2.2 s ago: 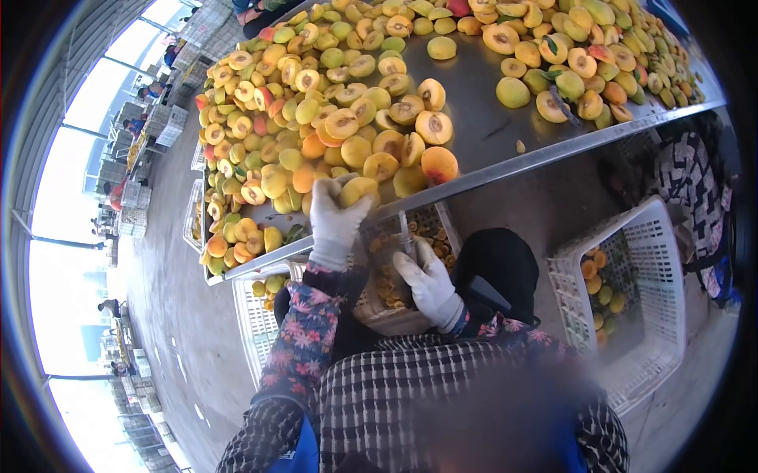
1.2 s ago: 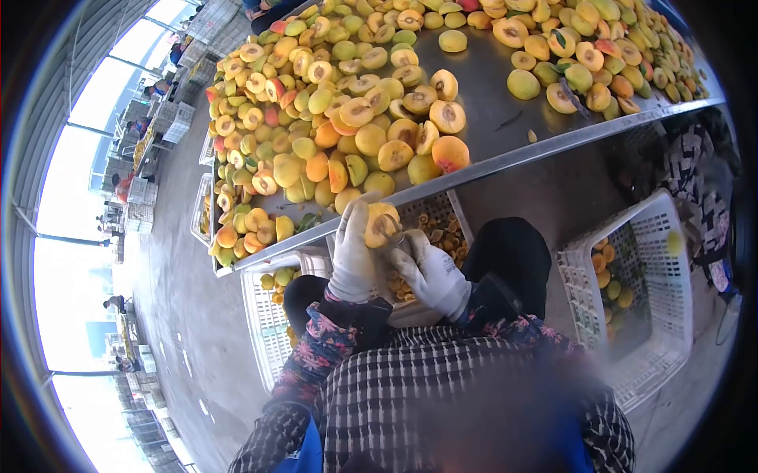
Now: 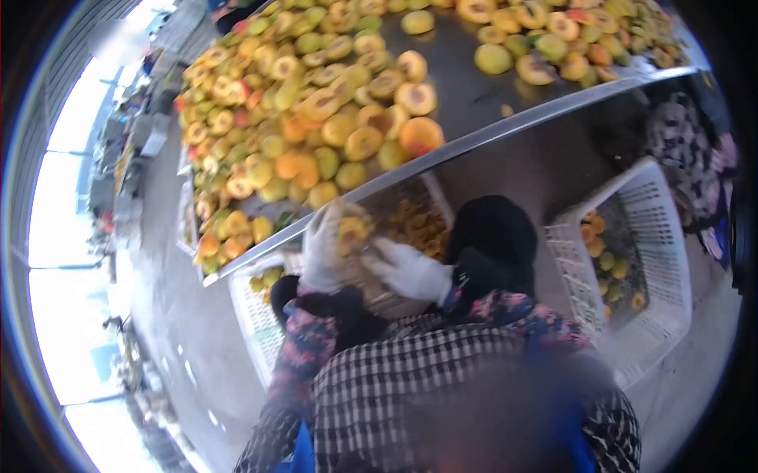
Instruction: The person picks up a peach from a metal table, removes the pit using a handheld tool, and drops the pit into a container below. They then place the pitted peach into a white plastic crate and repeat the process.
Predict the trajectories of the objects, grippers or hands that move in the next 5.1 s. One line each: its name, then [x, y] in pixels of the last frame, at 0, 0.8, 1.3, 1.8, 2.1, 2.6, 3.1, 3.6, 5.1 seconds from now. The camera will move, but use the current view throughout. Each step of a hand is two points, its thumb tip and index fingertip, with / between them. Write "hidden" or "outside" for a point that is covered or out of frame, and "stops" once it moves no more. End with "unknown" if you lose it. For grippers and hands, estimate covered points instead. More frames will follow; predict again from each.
metal pitting tool: [370, 251] [362, 247] [357, 256] [343, 266] [334, 274] [364, 262] [369, 259] [340, 242] [324, 291]
yellow peach half: [352, 233] [359, 236] [352, 244] [341, 251] [330, 262] [230, 280] hidden hidden hidden
yellow peach half: [322, 195] [322, 195] [322, 195] [322, 195] [322, 195] [322, 195] [321, 191] [267, 216] [325, 248]
left hand: [338, 205]/[358, 216] [350, 207]/[368, 214] [329, 216]/[356, 223] [319, 226]/[342, 236] [302, 231]/[325, 237] [225, 272]/[215, 261] [329, 186]/[293, 181] [239, 220]/[249, 201] [283, 226]/[304, 227]
right hand: [367, 261]/[373, 253] [367, 260]/[373, 260] [361, 266]/[360, 278] [350, 274]/[358, 299] [343, 277]/[359, 302] [374, 278]/[367, 248] [376, 275]/[373, 249] [349, 267]/[347, 243] [329, 285]/[323, 304]

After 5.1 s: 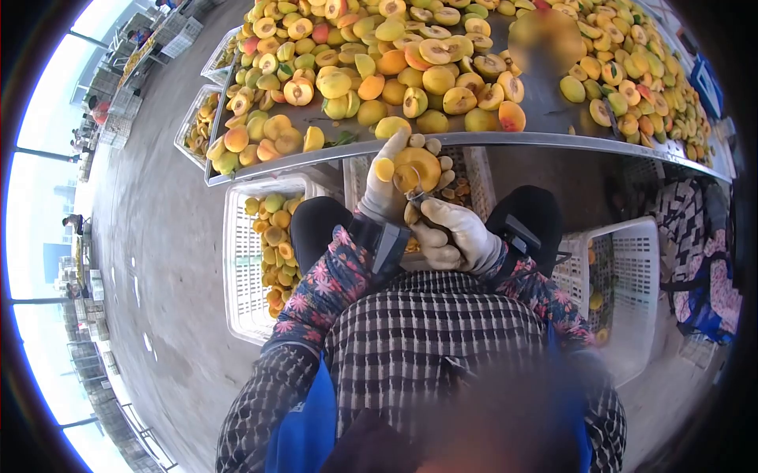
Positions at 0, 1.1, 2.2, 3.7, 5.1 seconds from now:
metal pitting tool: [422, 206] [448, 188] [438, 193] [444, 210] [467, 172]
yellow peach half: [392, 128] [385, 114] [420, 165] hidden hidden
large red-orange peach half: [512, 117] [512, 117] [512, 117] [514, 119] [438, 149]
left hand: [395, 129]/[419, 139] [392, 104]/[394, 97] [407, 131]/[431, 148] [513, 119]/[541, 108] [446, 123]/[458, 125]
right hand: [429, 201]/[415, 219] [447, 208]/[447, 206] [439, 209]/[442, 189] [452, 227]/[448, 199] [471, 183]/[473, 171]

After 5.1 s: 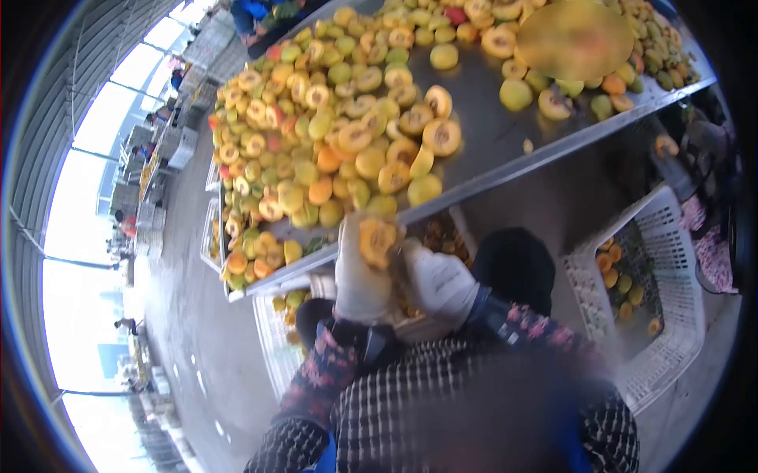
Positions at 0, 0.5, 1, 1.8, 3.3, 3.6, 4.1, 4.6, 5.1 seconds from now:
metal pitting tool: [399, 263] [404, 247] [408, 250] [407, 250] [403, 250] [404, 253] [398, 258] [392, 263] [385, 268]
left hand: [355, 230]/[371, 224] [365, 238]/[361, 215] [379, 223]/[389, 215] [368, 223]/[378, 213] [362, 229]/[368, 213] [366, 229]/[371, 215] [384, 233]/[392, 229] [373, 222]/[375, 216] [354, 228]/[375, 233]
right hand: [404, 273]/[408, 257] [406, 271]/[403, 241] [402, 275]/[404, 253] [404, 276]/[407, 256] [399, 277]/[402, 252] [401, 277]/[402, 252] [405, 280]/[408, 271] [404, 273]/[402, 253] [389, 286]/[388, 279]

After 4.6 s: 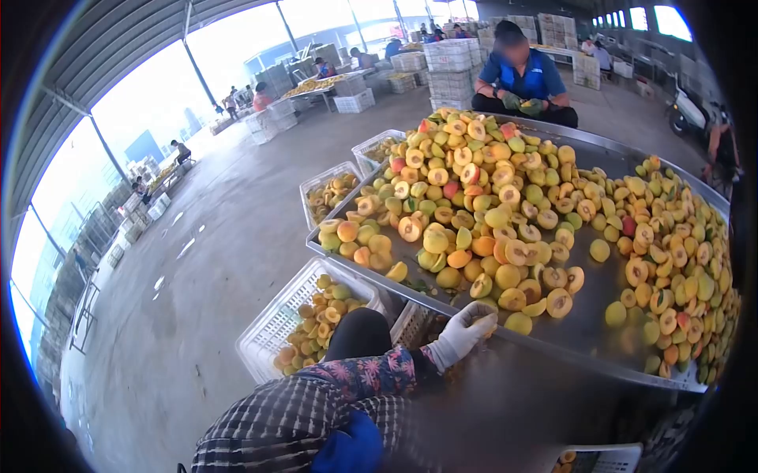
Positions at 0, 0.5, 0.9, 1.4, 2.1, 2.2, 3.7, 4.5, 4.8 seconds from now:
metal pitting tool: [471, 349] [466, 348] [438, 354] [437, 363] hidden hidden [470, 335] [494, 324] [470, 343]
large red-orange peach half: [488, 324] [474, 331] [445, 331] hidden hidden hidden hidden hidden hidden
yellow-green peach half: [481, 285] [481, 285] [481, 285] [481, 285] [477, 277] [472, 283] [462, 310] [467, 335] [465, 327]
left hand: [492, 317]/[494, 315] [482, 311]/[485, 324] [451, 304]/[461, 318] [381, 264]/[385, 258] [472, 293]/[479, 277] [468, 293]/[470, 276] [450, 293]/[468, 288] [466, 322]/[484, 322] [462, 303]/[480, 309]
right hand: [474, 362]/[482, 349] [459, 361]/[458, 356] [445, 352]/[425, 360] [433, 377]/[442, 367] [444, 385]/[465, 358] [446, 382]/[466, 355] [457, 343]/[466, 332] [474, 335]/[484, 325] [463, 353]/[477, 344]

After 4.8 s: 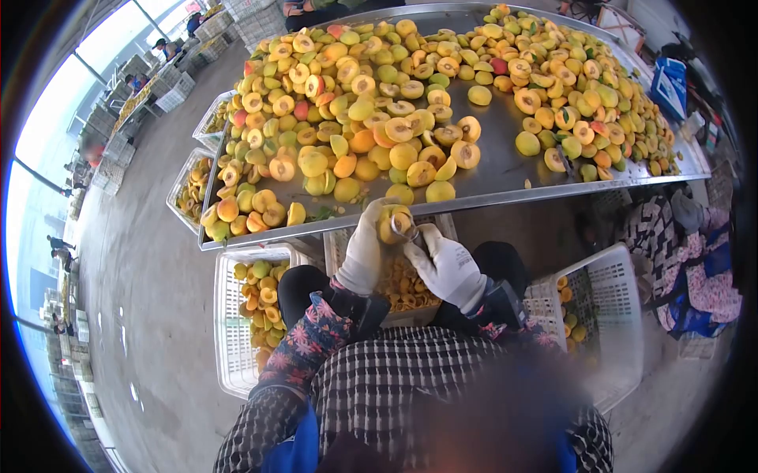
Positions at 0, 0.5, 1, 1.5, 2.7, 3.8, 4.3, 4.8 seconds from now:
metal pitting tool: [411, 235] [403, 239] [397, 242] [404, 247] [393, 257] [406, 274] [395, 235] [383, 238]
yellow peach half: [347, 189] hidden hidden hidden hidden [343, 187] [331, 200] [369, 219]
left hand: [377, 203]/[397, 199] [386, 212]/[399, 211] [375, 208]/[390, 205] [374, 200]/[388, 209] [393, 215]/[404, 222] [356, 195]/[349, 177] [309, 180]/[335, 178] [353, 196]/[373, 196]
right hand: [410, 249]/[418, 233] [416, 258]/[417, 248] [397, 254]/[390, 250] [405, 257]/[407, 249] [391, 267]/[378, 278] [413, 282]/[407, 263] [399, 256]/[400, 234] [386, 253]/[388, 231]

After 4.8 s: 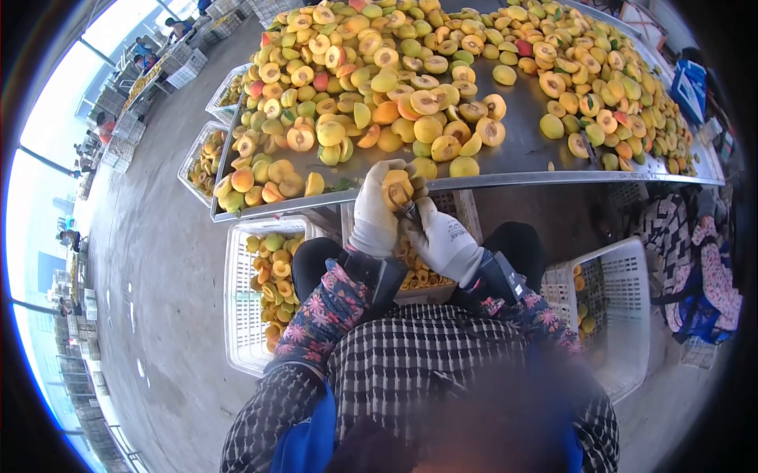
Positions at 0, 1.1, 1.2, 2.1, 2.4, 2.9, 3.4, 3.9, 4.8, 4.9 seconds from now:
metal pitting tool: [409, 210] [434, 231] [436, 231] [440, 236] [468, 214] [466, 213] [471, 212] [453, 187] [429, 208] [432, 205]
yellow peach half: [423, 168] [423, 168] [423, 168] [423, 168] [423, 168] [426, 166] [439, 163] [409, 162] [416, 190] [420, 186]
left hand: [380, 164]/[399, 166] [347, 170]/[341, 155] [370, 173]/[357, 161] [412, 170]/[394, 174] [417, 195]/[410, 195] [435, 168]/[412, 143] [451, 167]/[429, 139] [402, 143]/[410, 138] [405, 150]/[430, 183] [403, 158]/[424, 167]
right hand: [411, 226]/[414, 203] [435, 243]/[437, 250] [436, 243]/[439, 250] [438, 247]/[438, 250] [462, 224]/[460, 228] [462, 222]/[461, 229] [463, 218]/[461, 225] [449, 212]/[451, 198] [426, 224]/[425, 203] [433, 223]/[423, 202]

